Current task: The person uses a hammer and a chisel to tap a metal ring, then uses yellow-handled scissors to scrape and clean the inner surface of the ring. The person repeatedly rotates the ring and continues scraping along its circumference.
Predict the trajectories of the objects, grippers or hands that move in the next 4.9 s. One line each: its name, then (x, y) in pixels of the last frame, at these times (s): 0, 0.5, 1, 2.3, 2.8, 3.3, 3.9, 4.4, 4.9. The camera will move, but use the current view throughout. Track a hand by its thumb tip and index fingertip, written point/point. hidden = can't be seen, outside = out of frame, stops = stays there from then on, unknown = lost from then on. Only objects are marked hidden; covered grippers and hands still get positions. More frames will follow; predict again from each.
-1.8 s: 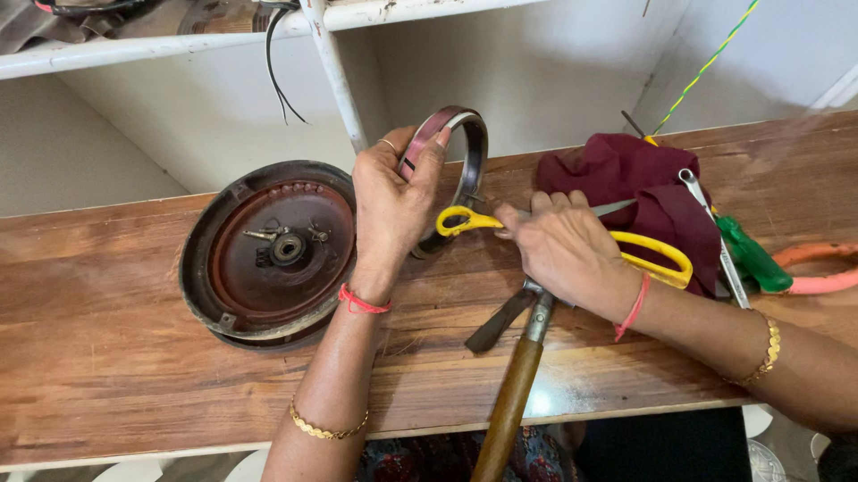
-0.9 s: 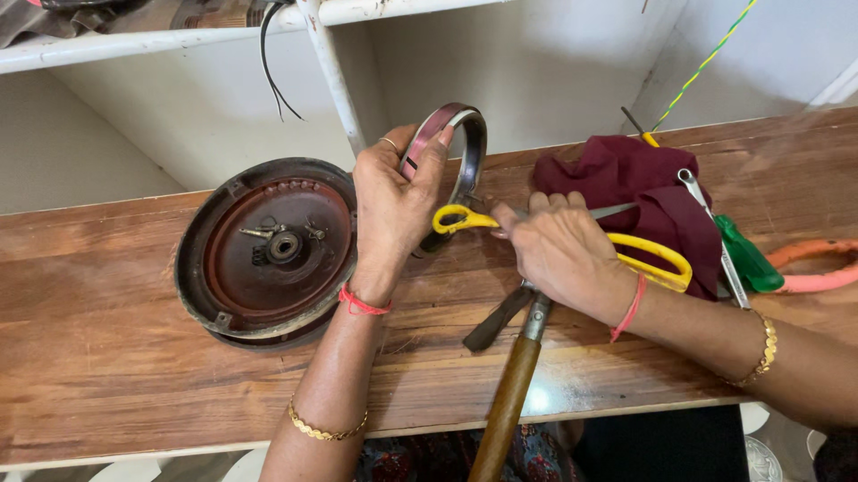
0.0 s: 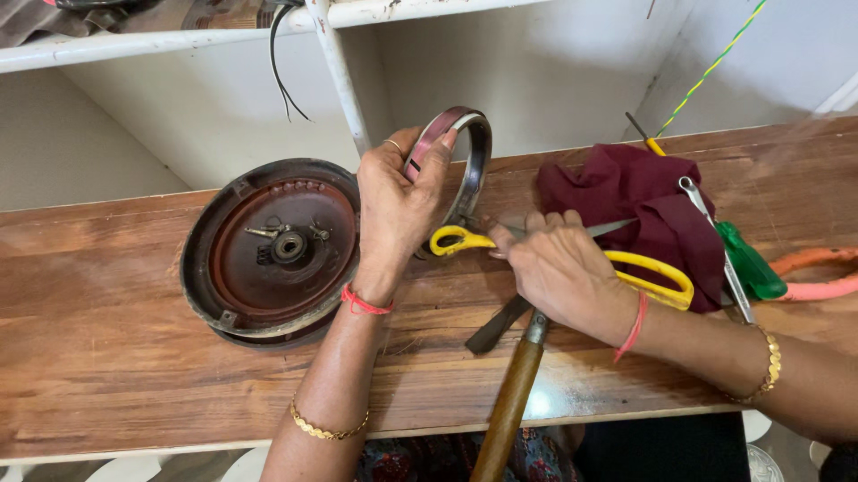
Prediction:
maroon metal ring: (453, 174) (453, 175) (452, 175) (454, 176) (454, 176) (453, 176) (462, 159) (458, 165) (452, 169)
yellow-handled scissors: (560, 249) (561, 247) (559, 247) (562, 248) (559, 244) (560, 231) (560, 237) (640, 201) (601, 186)
left hand: (446, 137)/(443, 139) (447, 139)/(445, 141) (447, 138)/(443, 143) (451, 138)/(448, 147) (449, 139)/(445, 145) (451, 141)/(448, 149) (478, 165)/(461, 141) (444, 139)/(424, 187) (445, 135)/(430, 177)
right hand: (521, 247)/(514, 228) (527, 246)/(516, 229) (525, 246)/(512, 224) (523, 242)/(503, 209) (517, 236)/(513, 219) (513, 229)/(518, 215) (522, 229)/(508, 204) (580, 186)/(559, 158) (532, 198)/(542, 187)

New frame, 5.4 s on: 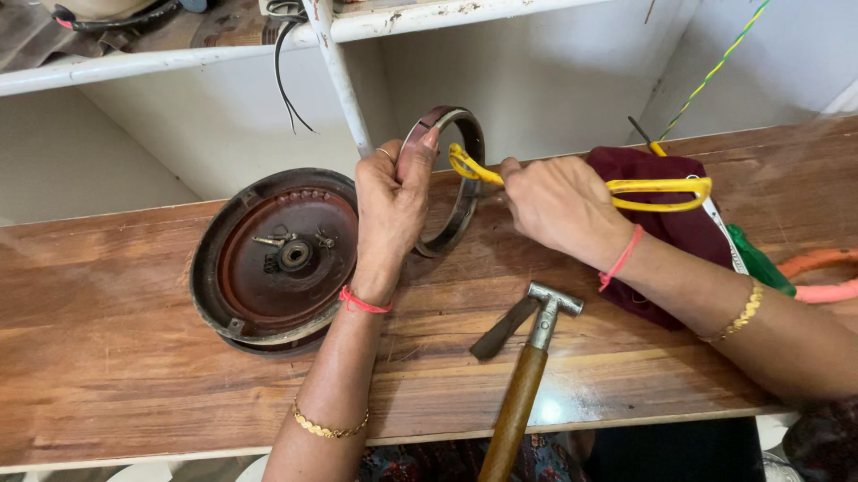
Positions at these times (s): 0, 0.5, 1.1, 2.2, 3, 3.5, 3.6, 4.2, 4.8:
yellow-handled scissors: (576, 186) (571, 204) (571, 214) (577, 221) (582, 218) (584, 220) (584, 206) (576, 205) (570, 212)
left hand: (430, 138)/(429, 175) (428, 134)/(424, 177) (449, 141)/(427, 191) (455, 142)/(434, 189) (457, 143)/(438, 188) (457, 144)/(438, 188) (457, 143)/(438, 188) (449, 138)/(427, 187) (440, 138)/(429, 182)
right hand: (512, 194)/(529, 179) (514, 210)/(519, 191) (513, 208)/(523, 202) (501, 220)/(524, 208) (517, 226)/(527, 213) (516, 219)/(526, 211) (514, 219)/(525, 211) (504, 216)/(516, 201) (503, 219)/(515, 213)

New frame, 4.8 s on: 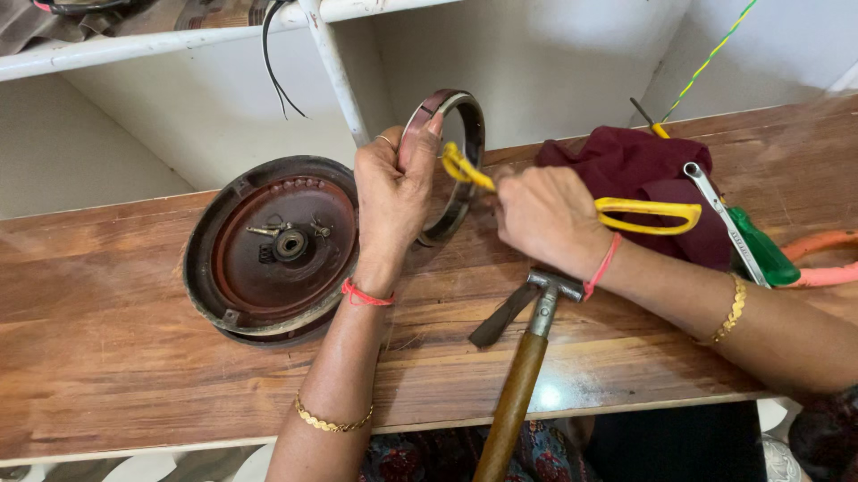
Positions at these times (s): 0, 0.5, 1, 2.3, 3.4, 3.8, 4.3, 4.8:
yellow-handled scissors: (570, 198) (571, 191) (551, 232) (557, 220) (565, 204) (566, 225) (565, 211) (568, 195)
left hand: (434, 122)/(424, 169) (429, 122)/(415, 171) (415, 116)/(421, 155) (438, 127)/(416, 170) (421, 130)/(414, 132) (425, 128)/(415, 151) (434, 130)/(420, 144) (436, 131)/(424, 143)

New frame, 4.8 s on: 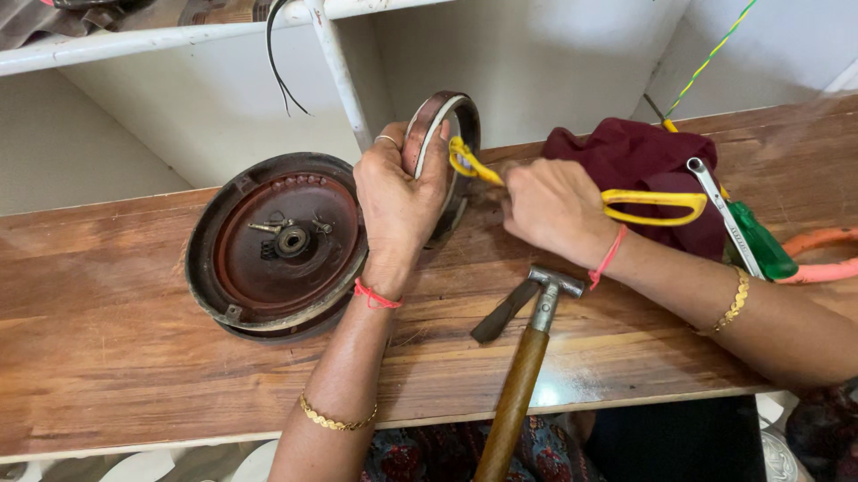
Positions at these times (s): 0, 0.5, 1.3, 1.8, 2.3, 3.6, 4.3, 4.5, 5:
yellow-handled scissors: (572, 193) (568, 225) (569, 222) (572, 195) (572, 221) (611, 201) (681, 205) (685, 165) (682, 216)
maroon cloth: (641, 181) (641, 181) (641, 181) (641, 181) (641, 181) (641, 181) (629, 222) (618, 226) (582, 242)
left hand: (442, 127)/(429, 139) (443, 128)/(430, 142) (442, 131)/(428, 152) (433, 122)/(424, 145) (435, 127)/(423, 158) (423, 121)/(411, 160) stops
right hand: (510, 210)/(519, 206) (500, 220)/(510, 208) (496, 219)/(509, 204) (507, 209)/(517, 205) (512, 211)/(518, 202) (571, 195)/(563, 199) (590, 189)/(587, 184) (619, 180)/(618, 167) (590, 236)/(575, 216)

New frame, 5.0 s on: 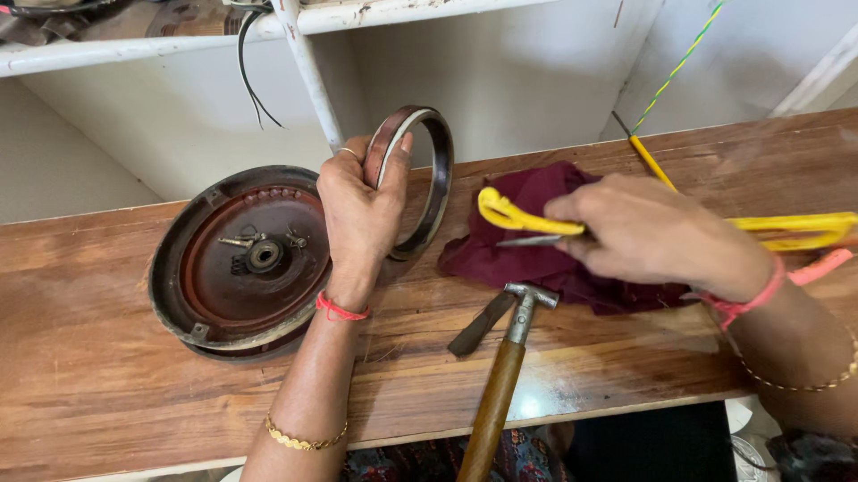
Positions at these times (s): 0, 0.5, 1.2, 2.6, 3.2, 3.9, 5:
yellow-handled scissors: (650, 228) (642, 193) (603, 192) (551, 189) (543, 194) (544, 197) (546, 202)
right hand: (564, 249)/(549, 229) (553, 266)/(587, 207) (515, 254)/(562, 223) (500, 199)/(498, 188) (493, 200)/(489, 190) (491, 208)/(486, 196) (493, 212)/(482, 200)

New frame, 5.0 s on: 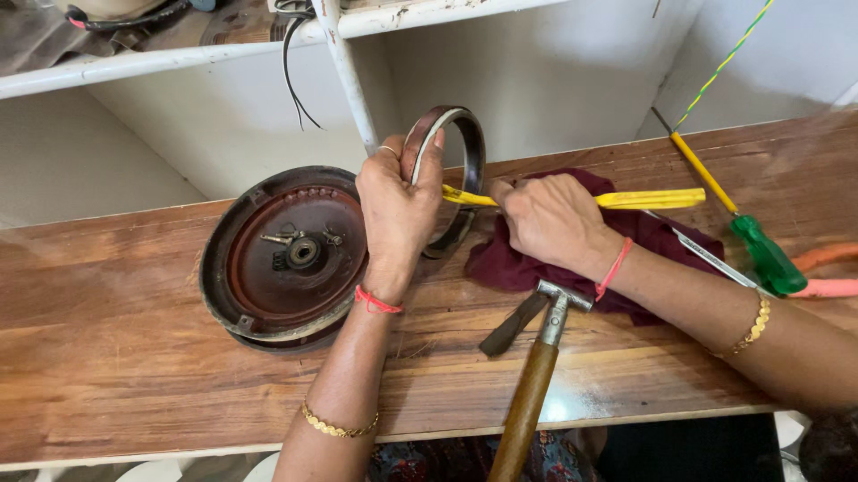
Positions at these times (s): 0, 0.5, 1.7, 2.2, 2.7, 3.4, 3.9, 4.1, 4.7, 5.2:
maroon metal ring: (445, 178) (436, 180) (444, 178) (444, 179) (443, 178) (444, 177) (458, 172) stops
left hand: (432, 137)/(419, 169) (425, 135)/(417, 155) (437, 135)/(420, 170) (433, 134)/(424, 162) (433, 135)/(419, 171) (434, 134)/(420, 172) (456, 154)/(451, 183) (455, 142)/(437, 193) stops

